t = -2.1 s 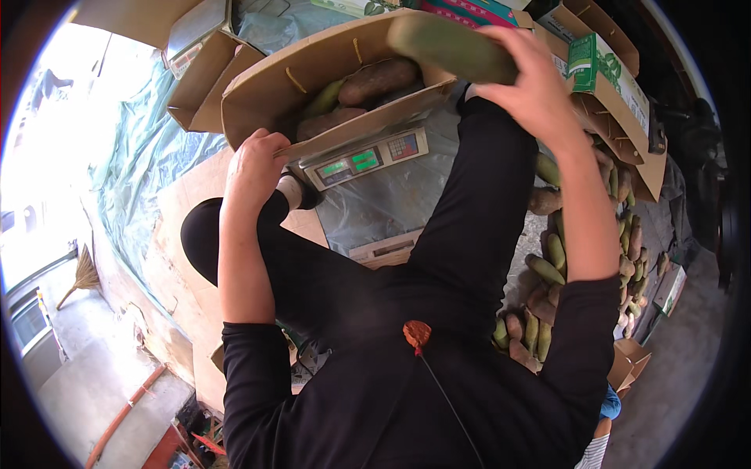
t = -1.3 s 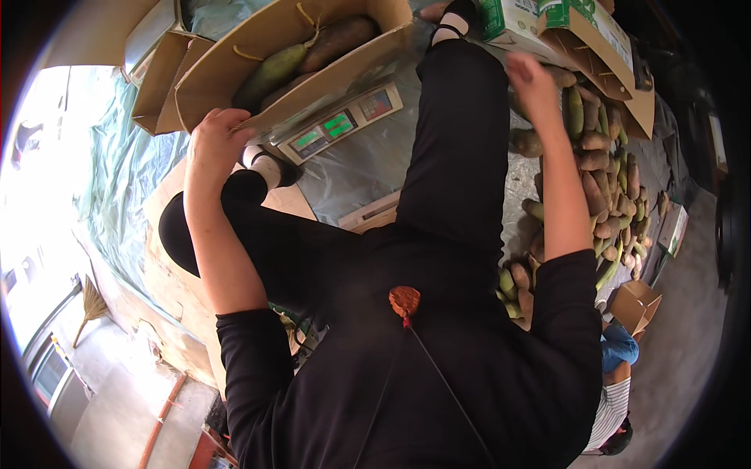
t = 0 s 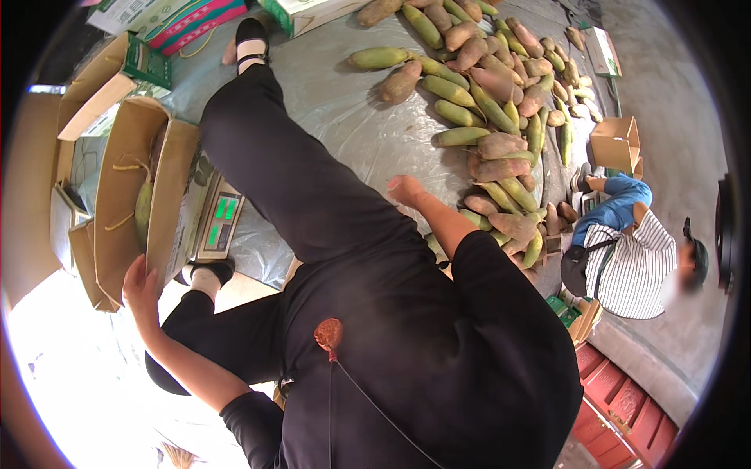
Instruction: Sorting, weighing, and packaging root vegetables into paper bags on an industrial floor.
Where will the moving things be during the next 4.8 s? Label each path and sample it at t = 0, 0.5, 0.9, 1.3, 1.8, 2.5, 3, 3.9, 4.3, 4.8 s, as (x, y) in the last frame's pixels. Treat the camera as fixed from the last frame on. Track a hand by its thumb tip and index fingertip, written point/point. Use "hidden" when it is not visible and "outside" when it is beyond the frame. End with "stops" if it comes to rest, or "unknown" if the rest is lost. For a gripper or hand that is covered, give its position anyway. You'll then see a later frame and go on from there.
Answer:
long reddish-brown radish: (502, 169) (502, 169) (502, 169) (501, 167) (472, 171) (460, 167) (422, 150) (379, 154) stops
right hand: (387, 195)/(389, 188) (425, 182)/(428, 176) (506, 162)/(524, 161) (502, 166)/(519, 159) (477, 170)/(492, 168) (454, 169)/(468, 157) (422, 157)/(431, 142) (383, 159)/(379, 143) (382, 159)/(382, 142) (386, 156)/(394, 137)

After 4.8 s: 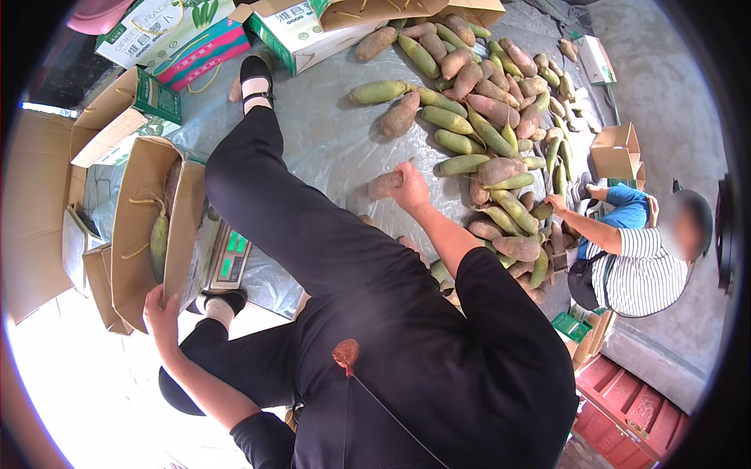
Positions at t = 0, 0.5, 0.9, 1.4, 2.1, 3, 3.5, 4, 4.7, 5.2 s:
cardboard gift box with yellow handles: (158, 229) (161, 233) (159, 241) (155, 240) (154, 244) (159, 240) (158, 240) (165, 232) (140, 289) (211, 401)
long reddish-brown radish: (388, 185) (402, 177) (408, 170) (398, 123) (162, 204) (182, 258) stops
left hand: (172, 299)/(165, 286) (176, 297)/(164, 282) (174, 300)/(160, 285) (169, 303)/(154, 290) (153, 302)/(141, 293) (127, 309)/(109, 314) (112, 317)/(108, 327) (155, 305)/(164, 318) (164, 351)/(167, 358) (232, 429)/(233, 425)
right hand: (392, 189)/(398, 171) (393, 186)/(402, 166) (396, 180)/(401, 161) (391, 136)/(398, 113) (134, 233)/(125, 203) (171, 133)/(184, 122) (166, 153)/(187, 131) (179, 154)/(197, 130) (114, 202)/(122, 180) (176, 377)/(174, 370)

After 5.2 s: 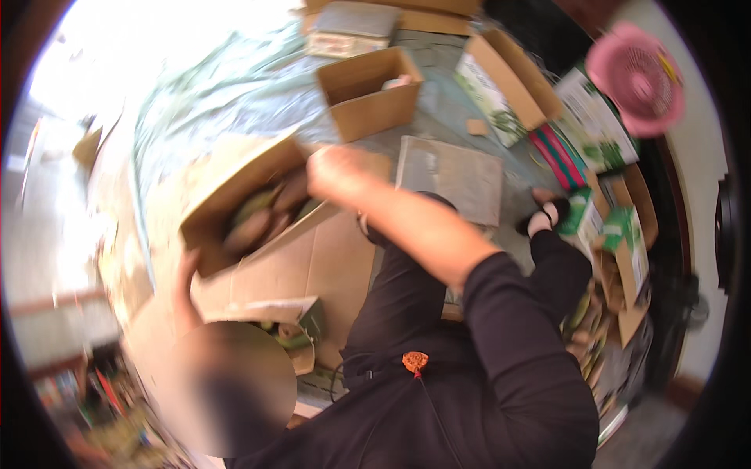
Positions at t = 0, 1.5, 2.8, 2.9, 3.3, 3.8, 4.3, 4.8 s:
cardboard gift box with yellow handles: (622, 256) (622, 256) (607, 283) (602, 285) (602, 293) (634, 274) (558, 175) (503, 182)
left hand: (209, 228)/(211, 227) (515, 200)/(528, 192) (461, 216)/(464, 209) (463, 217)/(466, 210) (462, 217)/(466, 209) (476, 215)/(480, 206) (519, 205)/(537, 198) (467, 213)/(476, 193)
right hand: (324, 179)/(327, 174) (598, 269)/(596, 268) (598, 297)/(597, 296) (594, 304)/(592, 301) (604, 313)/(604, 313) (619, 309)/(622, 304) (576, 230)/(571, 221) (517, 209)/(514, 208)

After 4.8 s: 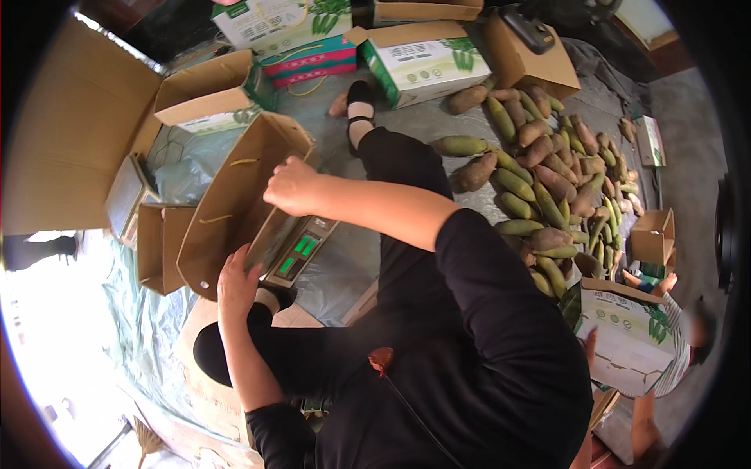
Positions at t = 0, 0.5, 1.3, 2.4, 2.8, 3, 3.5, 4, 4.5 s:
cardboard gift box with yellow handles: (249, 209) (252, 207) (260, 204) (265, 202) (255, 194) (250, 201) (246, 214) (247, 217) (248, 221)
plump brown radish: (474, 172) (474, 172) (474, 172) (474, 172) (469, 174) (455, 169) (285, 120) (269, 219) hidden
orange-brown radish: hidden hidden (468, 229) (446, 213) stops
left hand: (258, 266)/(247, 244) (257, 262)/(246, 241) (255, 260)/(251, 244) (253, 266)/(251, 253) (257, 260)/(257, 251) (254, 266)/(254, 256) (254, 271)/(255, 258) stops
right hand: (285, 200)/(286, 200) (369, 123)/(363, 114) (438, 252)/(438, 248) (479, 176)/(488, 187) (474, 179)/(480, 185) (467, 179)/(474, 181) (355, 129)/(327, 82) (276, 212)/(263, 201) (244, 206)/(227, 193)

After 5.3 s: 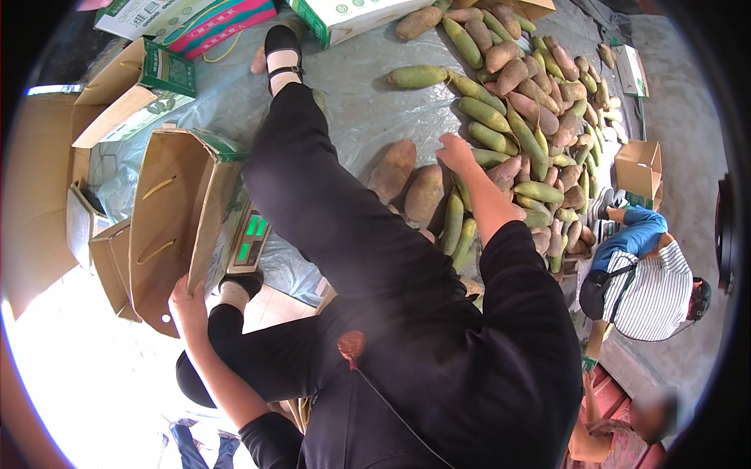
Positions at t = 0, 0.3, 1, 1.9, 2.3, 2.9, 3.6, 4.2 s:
short green radish: (461, 188) (459, 166) (446, 158) (164, 281) hidden hidden (212, 243) (212, 243)
slender green radish: (319, 103) (319, 103) (319, 103) (319, 103) (319, 103) (319, 103) (346, 75) (358, 64)
left hand: (199, 284)/(195, 275) (198, 288)/(193, 278) (202, 286)/(202, 273) (209, 290)/(206, 273) (203, 284)/(203, 278) (202, 292)/(196, 273) (209, 283)/(208, 263) (216, 283)/(216, 264)
right hand: (438, 150)/(440, 140) (463, 170)/(471, 159) (446, 172)/(462, 153) (174, 255)/(158, 251) (192, 272)/(185, 264) (254, 35)/(256, 19) (368, 122)/(357, 106) (370, 83)/(366, 60)

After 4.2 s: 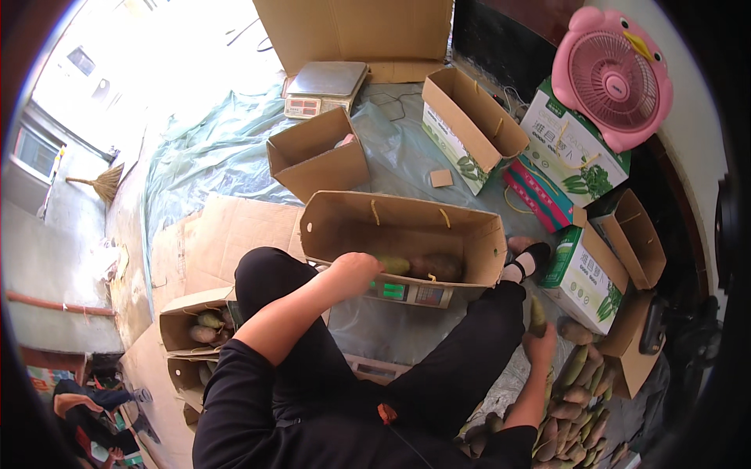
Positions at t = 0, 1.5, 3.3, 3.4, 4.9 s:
slender green radish: (536, 317) (427, 241) (427, 241) (427, 241) hidden
plump green radish: (541, 356) (541, 356) (580, 278) (575, 268) (417, 252)
left hand: (363, 279)/(378, 275) (362, 272)/(372, 267) (361, 281)/(374, 276) (360, 281)/(374, 276) (363, 268)/(372, 260)
right hand: (530, 335)/(545, 324) (527, 307)/(533, 300) (560, 296)/(588, 260) (556, 286)/(586, 244) (442, 383)/(444, 378)

